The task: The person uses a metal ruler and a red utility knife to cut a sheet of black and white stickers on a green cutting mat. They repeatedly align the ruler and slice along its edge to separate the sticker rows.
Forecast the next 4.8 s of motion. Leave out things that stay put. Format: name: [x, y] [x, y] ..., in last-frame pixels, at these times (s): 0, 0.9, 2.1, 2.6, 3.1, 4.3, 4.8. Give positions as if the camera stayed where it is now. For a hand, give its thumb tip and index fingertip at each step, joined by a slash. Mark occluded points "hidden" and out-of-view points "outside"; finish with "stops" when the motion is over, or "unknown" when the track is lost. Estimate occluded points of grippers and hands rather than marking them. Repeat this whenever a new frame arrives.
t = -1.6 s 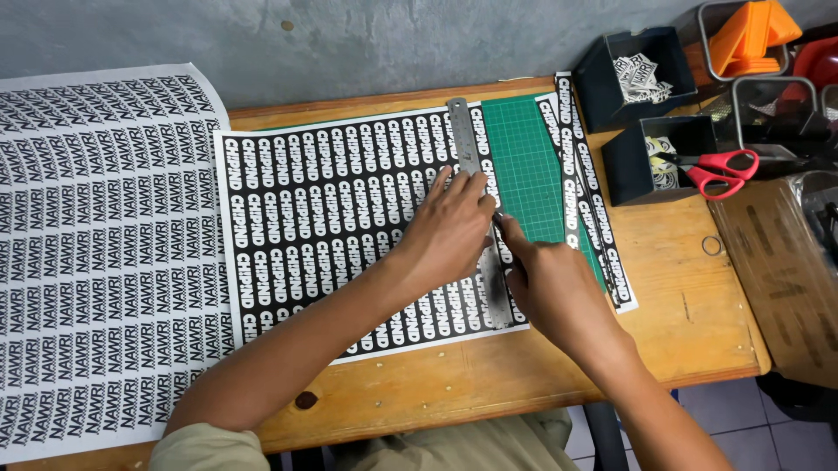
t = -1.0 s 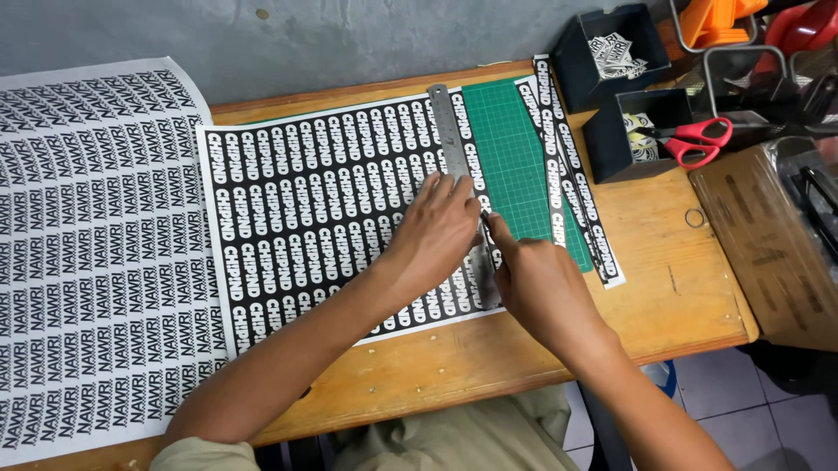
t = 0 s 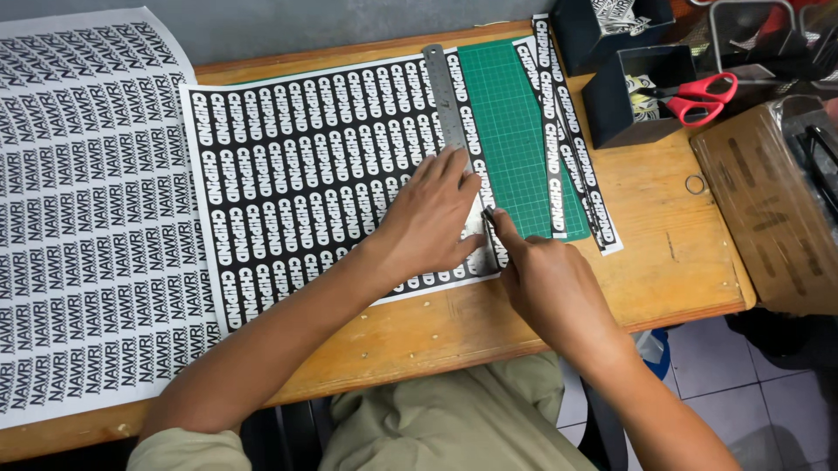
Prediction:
metal ruler: [460, 160] [457, 159] [458, 158] [451, 140] stops
red utility knife: [498, 235] [498, 239] [527, 297] [535, 213] [525, 212] [503, 209] [503, 209]
left hand: [483, 239]/[471, 184] [484, 242]/[469, 183] [488, 257]/[471, 185] [486, 213]/[465, 138] [464, 166]/[442, 104] [436, 124]/[363, 41] [400, 85]/[364, 55]
right hand: [519, 266]/[499, 220] [518, 278]/[499, 228] [541, 324]/[512, 261] [529, 237]/[539, 186] [512, 237]/[536, 186] [494, 228]/[508, 186] [493, 225]/[507, 185]

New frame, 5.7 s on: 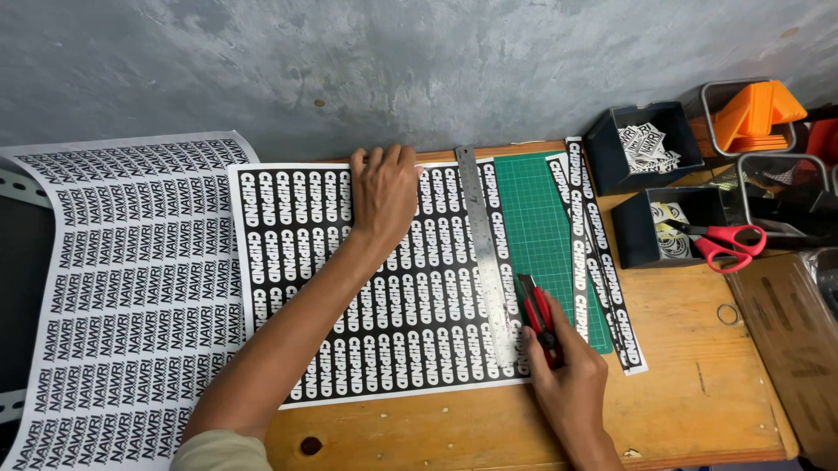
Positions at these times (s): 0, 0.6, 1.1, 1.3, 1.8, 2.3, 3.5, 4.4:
black CHPND sticker sheet: [375, 277] [370, 267] [372, 262] stops
left hand: [422, 169]/[411, 164] [417, 162]/[409, 150] [436, 175]/[429, 144] [500, 290]/[491, 210] [506, 322]/[500, 236] [513, 341]/[500, 253] [515, 366]/[505, 285] [517, 363]/[505, 282]

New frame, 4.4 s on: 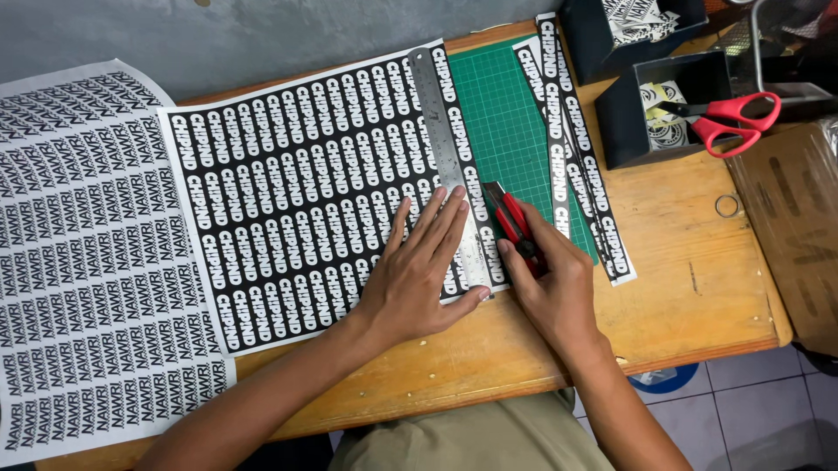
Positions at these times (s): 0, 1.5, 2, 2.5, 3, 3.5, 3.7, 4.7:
red utility knife: [512, 224] [524, 272] [509, 303] [501, 299] [499, 312] [573, 258] [541, 154] [469, 47]
left hand: [491, 290]/[470, 203] [491, 291]/[468, 204] [488, 290]/[466, 206] [486, 291]/[463, 206] [486, 292]/[463, 205] [479, 294]/[461, 204] [467, 246]/[456, 189] [441, 150]/[430, 112]
right hand: [498, 242]/[514, 202] [521, 291]/[519, 243] [519, 338]/[517, 279] [528, 354]/[514, 289] [532, 369]/[514, 306] [563, 282]/[576, 250] [534, 187]/[547, 157] [451, 76]/[477, 64]

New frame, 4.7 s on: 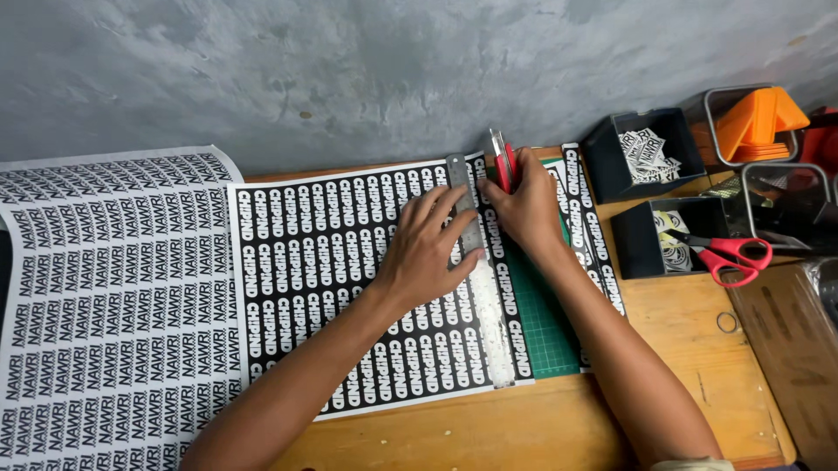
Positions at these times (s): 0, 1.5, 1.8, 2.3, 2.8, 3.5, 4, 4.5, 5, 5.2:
red utility knife: [504, 162] [534, 331] [535, 331] [534, 340] [533, 344] [529, 356] [534, 359] [535, 357] [545, 353] [549, 353]
left hand: [480, 249]/[473, 216] [482, 253]/[476, 216] [478, 250]/[466, 222] [508, 372]/[483, 267] stops
right hand: [486, 183]/[509, 175] [527, 367]/[535, 338] [526, 366]/[536, 340] [526, 373]/[536, 347] [523, 372]/[532, 351] [513, 375]/[533, 358] [511, 376]/[532, 364] [509, 369]/[532, 364] stops

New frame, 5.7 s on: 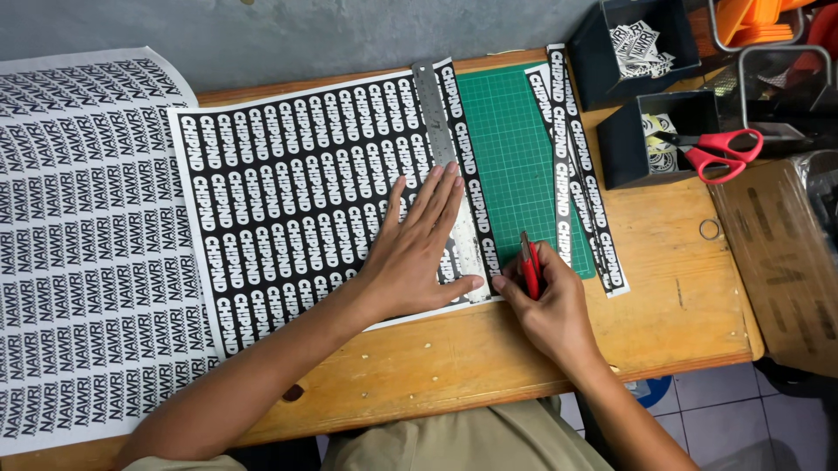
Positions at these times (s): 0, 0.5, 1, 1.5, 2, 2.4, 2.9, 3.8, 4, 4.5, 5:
red utility knife: [530, 266] [529, 269] [529, 266] [527, 266] [539, 289] [515, 306] [493, 300] [500, 322] [504, 324] [528, 232] [502, 209]
right hand: [496, 281]/[517, 277] [502, 282]/[525, 272] [500, 282]/[524, 267] [499, 281]/[522, 267] [534, 316]/[536, 263] [515, 324]/[515, 278] [505, 352]/[503, 286] [517, 371]/[509, 315] [518, 376]/[514, 316] [509, 258]/[531, 212] [492, 240]/[504, 197]

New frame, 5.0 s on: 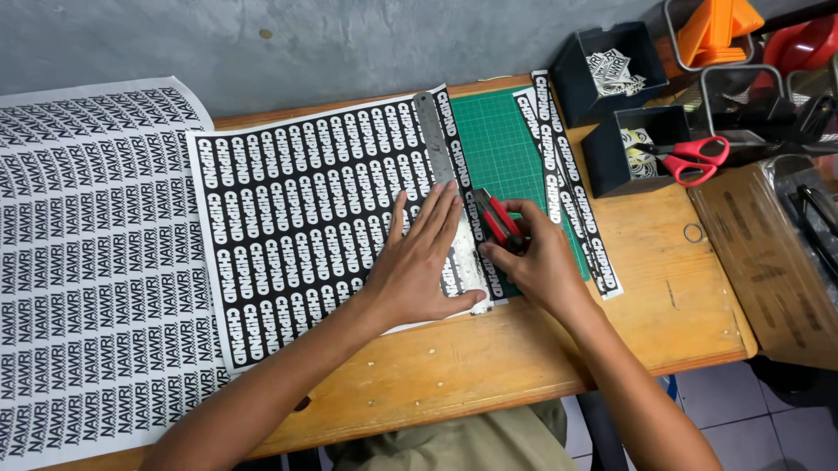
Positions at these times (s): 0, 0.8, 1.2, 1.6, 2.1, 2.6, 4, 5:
metal ruler: [450, 199] [449, 195] [449, 196] [447, 198] [457, 229] [458, 230] [461, 219] [463, 224]
red utility knife: [498, 220] [494, 253] [501, 244] [497, 217] [516, 262] [478, 156] [482, 162] [461, 147]
black CHPND sticker sheet: [340, 225] [338, 219] [340, 218] [342, 222] [359, 265] [361, 269] [357, 262] [357, 262]
left hand: [488, 296]/[461, 199] [484, 293]/[461, 196] [487, 294]/[458, 195] [478, 296]/[456, 185] [469, 251]/[456, 188] [453, 196]/[437, 137] stops
right hand: [489, 249]/[499, 209] [494, 286]/[490, 231] [492, 271]/[502, 229] [487, 242]/[501, 202] [510, 291]/[518, 250] [467, 180]/[483, 143] [469, 184]/[484, 150] [464, 172]/[465, 129]

